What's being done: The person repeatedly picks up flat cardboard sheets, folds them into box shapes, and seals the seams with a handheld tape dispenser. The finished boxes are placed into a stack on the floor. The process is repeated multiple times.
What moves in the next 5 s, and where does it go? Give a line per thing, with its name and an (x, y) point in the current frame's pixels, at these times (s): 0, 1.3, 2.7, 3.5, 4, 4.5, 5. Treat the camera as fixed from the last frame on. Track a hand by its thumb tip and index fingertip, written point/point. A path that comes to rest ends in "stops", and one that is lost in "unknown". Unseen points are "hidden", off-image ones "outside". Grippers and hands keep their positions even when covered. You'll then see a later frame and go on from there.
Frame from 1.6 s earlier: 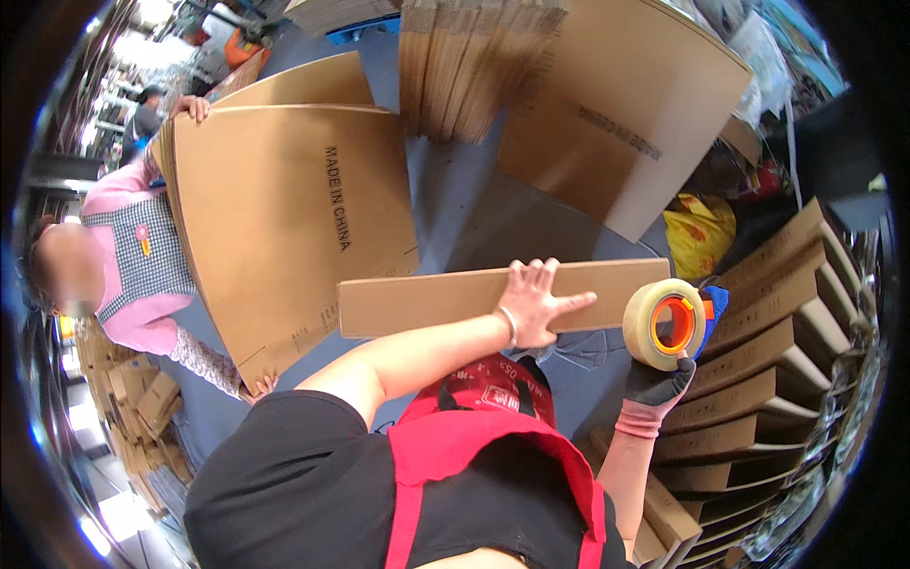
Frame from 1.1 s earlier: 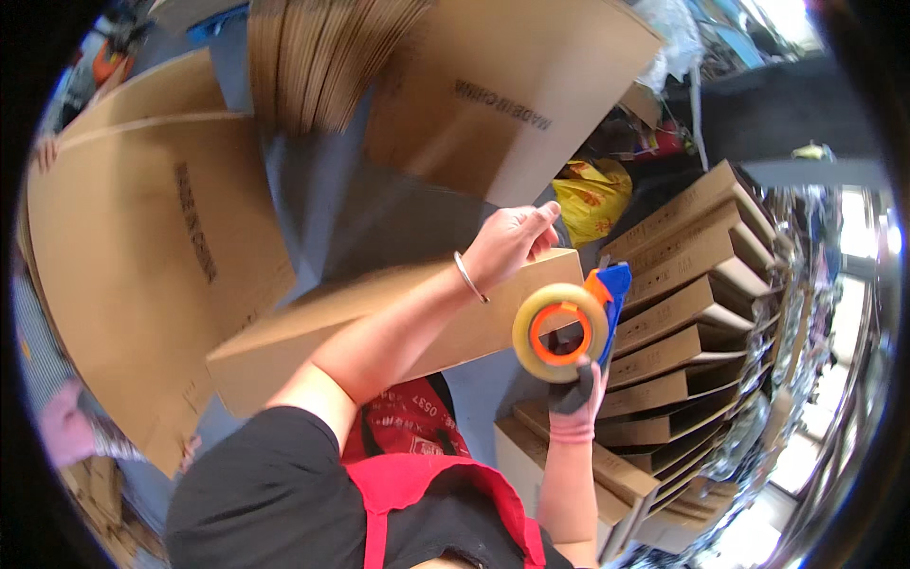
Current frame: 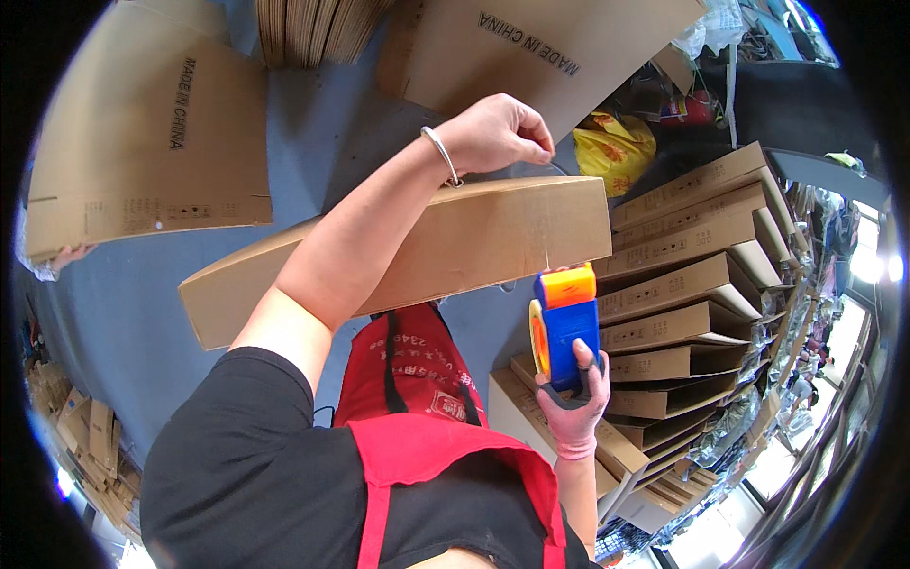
blue and orange tape dispenser: (566, 324) (539, 308) (640, 283) (630, 247) (695, 263) (625, 242) (643, 234)
folded and taped cardboard box: (419, 249) (381, 269) (419, 276) (473, 273) (454, 269) stops
left hand: (548, 162)/(547, 160) (458, 281)/(499, 221) (588, 244)/(595, 248) (578, 231)/(573, 190) (629, 244)/(629, 233) (543, 235)/(506, 172) (551, 231)/(528, 184)
right hand: (537, 385)/(570, 347) (520, 349)/(545, 310) (663, 324)/(656, 281) (662, 263)/(638, 248) (718, 293)/(715, 269) (655, 267)/(634, 245) (670, 260)/(651, 237)

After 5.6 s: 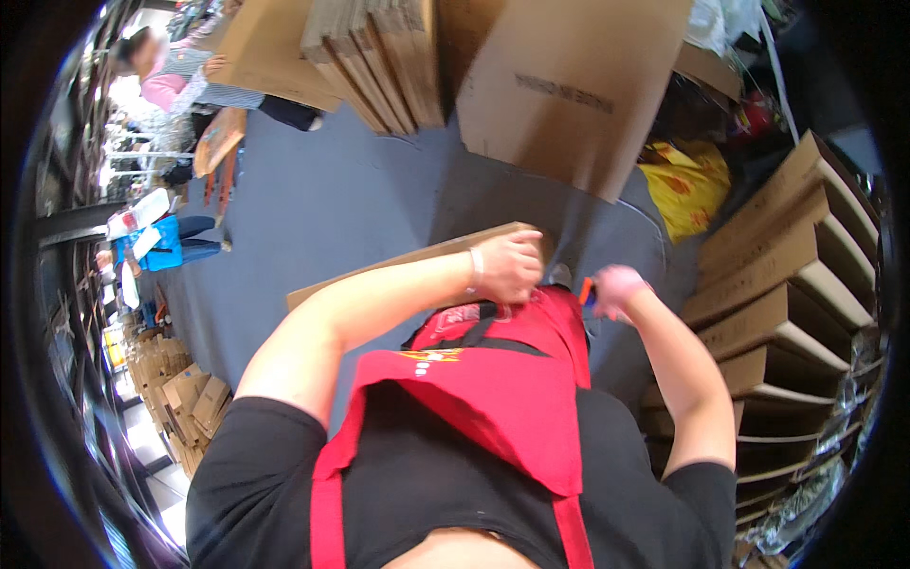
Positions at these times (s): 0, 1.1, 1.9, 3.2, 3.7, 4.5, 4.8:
blue and orange tape dispenser: (589, 293) (380, 330) (400, 342) (379, 336) (303, 332) (332, 320) (331, 345)
folded and taped cardboard box: (412, 260) (381, 274) (430, 278) (386, 259) (364, 266) (408, 264) (409, 251)
left hand: (533, 297)/(534, 280) (375, 277)/(387, 285) (412, 231)/(417, 195) (347, 286)/(354, 255) (305, 254)/(307, 260) (325, 296)/(343, 249) (327, 279)/(335, 252)
right hand: (600, 312)/(601, 299) (374, 370)/(373, 335) (384, 371)/(395, 343) (366, 352)/(385, 333) (292, 363)/(296, 340) (325, 344)/(330, 323) (323, 363)/(331, 344)

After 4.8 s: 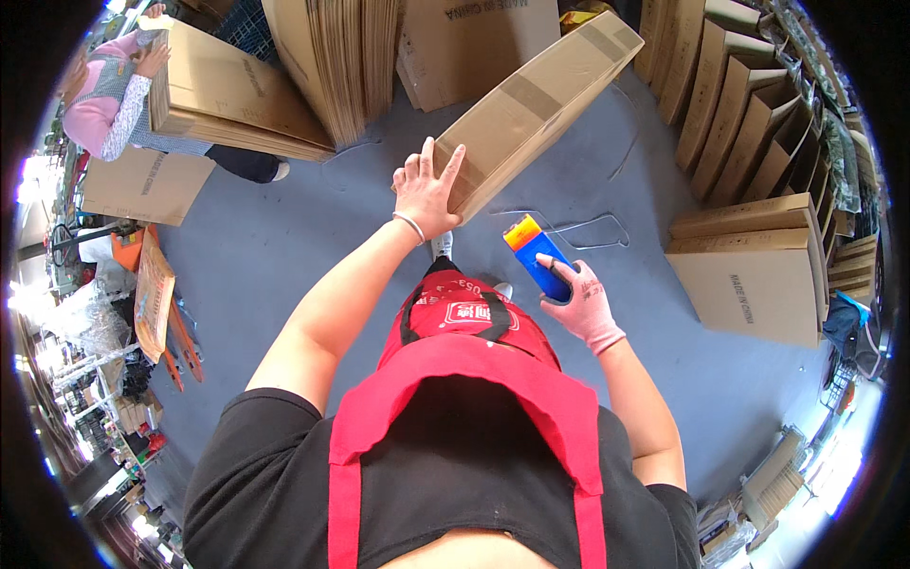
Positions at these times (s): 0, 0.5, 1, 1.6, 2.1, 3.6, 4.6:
blue and orange tape dispenser: (537, 257) (548, 244) (491, 154) (476, 148) (474, 149) (506, 47) (681, 462)
folded and taped cardboard box: (529, 108) (549, 123) (531, 130) (531, 130) (496, 156) (564, 131) (693, 370)
left hand: (452, 216)/(463, 147) (490, 226)/(479, 161) (435, 171)/(451, 165) (408, 218)/(417, 213) (436, 181)/(426, 193) (504, 157)/(453, 143) (683, 421)/(663, 396)
right hand: (540, 298)/(539, 253) (535, 244)/(536, 225) (547, 167)/(494, 147) (526, 135)/(473, 140) (526, 137)/(469, 140) (519, 27)/(495, 41) (698, 462)/(689, 441)

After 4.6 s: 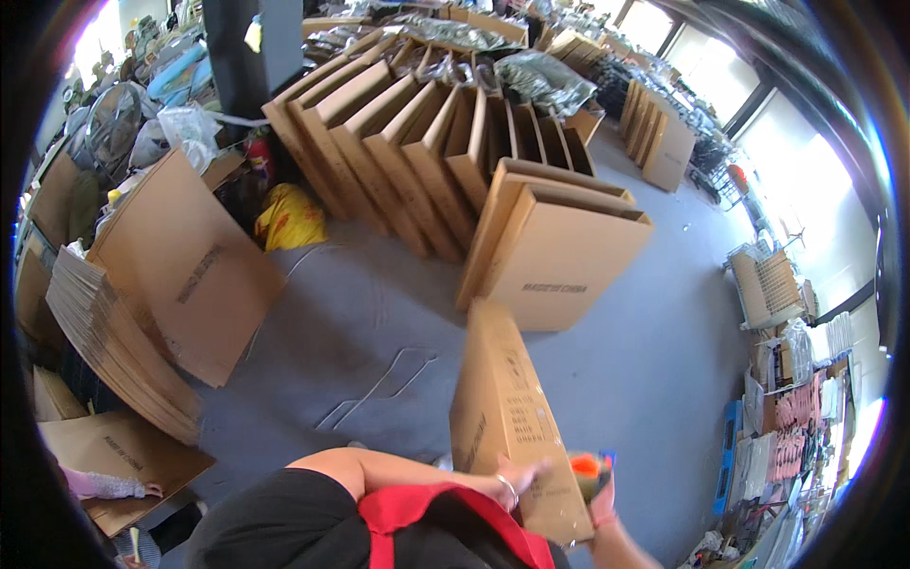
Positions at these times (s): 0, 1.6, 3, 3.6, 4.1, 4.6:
blue and orange tape dispenser: (589, 474) (602, 377) (337, 230) (289, 202) hidden hidden
folded and taped cardboard box: (509, 413) (609, 243) hidden hidden hidden (622, 259)
flat cardboard box blank: (185, 267) (185, 267) (185, 267) (167, 254) (184, 260) (218, 346)
left hand: (544, 454)/(515, 449) (582, 253)/(578, 256) (171, 204)/(161, 210) (149, 216)/(135, 209) (190, 184)/(189, 186) (240, 238)/(240, 247)
right hand: (608, 455)/(576, 455) (603, 377)/(602, 378) (338, 241)/(343, 232) (282, 205)/(282, 206) (257, 112)/(256, 104) (254, 179)/(247, 184)

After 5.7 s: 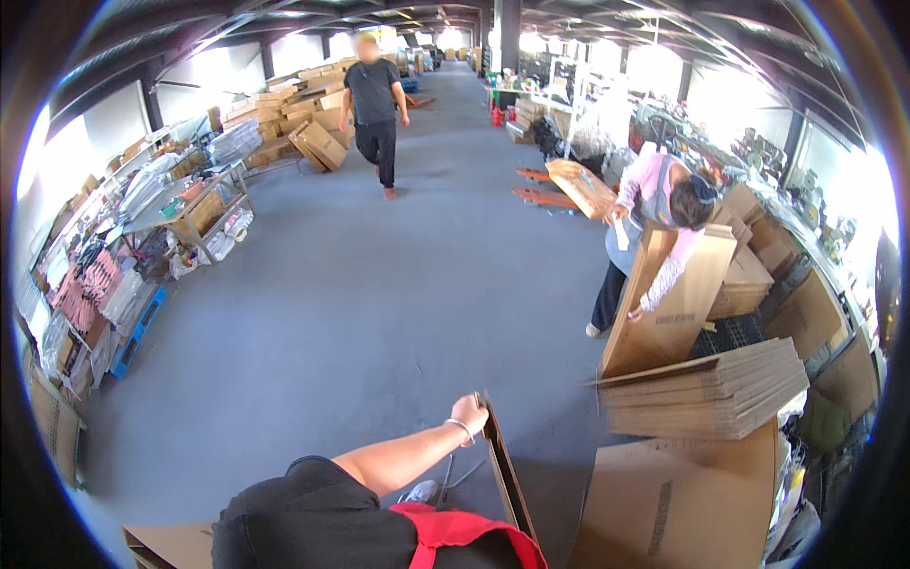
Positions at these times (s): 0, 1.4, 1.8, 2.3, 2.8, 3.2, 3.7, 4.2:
blue and orange tape dispenser: hidden hidden hidden (625, 525) (640, 535) (729, 426) (743, 395) (602, 385)
flat cardboard box blank: (509, 477) (464, 453) (478, 460) (477, 456) (494, 479) (543, 432) stops
left hand: (482, 409)/(482, 409) (392, 411)/(392, 412) (412, 399)/(401, 386) (425, 370)/(407, 341) (412, 455)/(450, 420) (434, 455)/(456, 414) (362, 536)/(375, 521) (362, 446)/(375, 428)
right hand: outside (619, 540)/(632, 526) (613, 549)/(638, 535) (599, 553)/(615, 539) (631, 546)/(638, 533) (716, 450)/(718, 438) (730, 409)/(737, 392) (594, 436)/(601, 371)

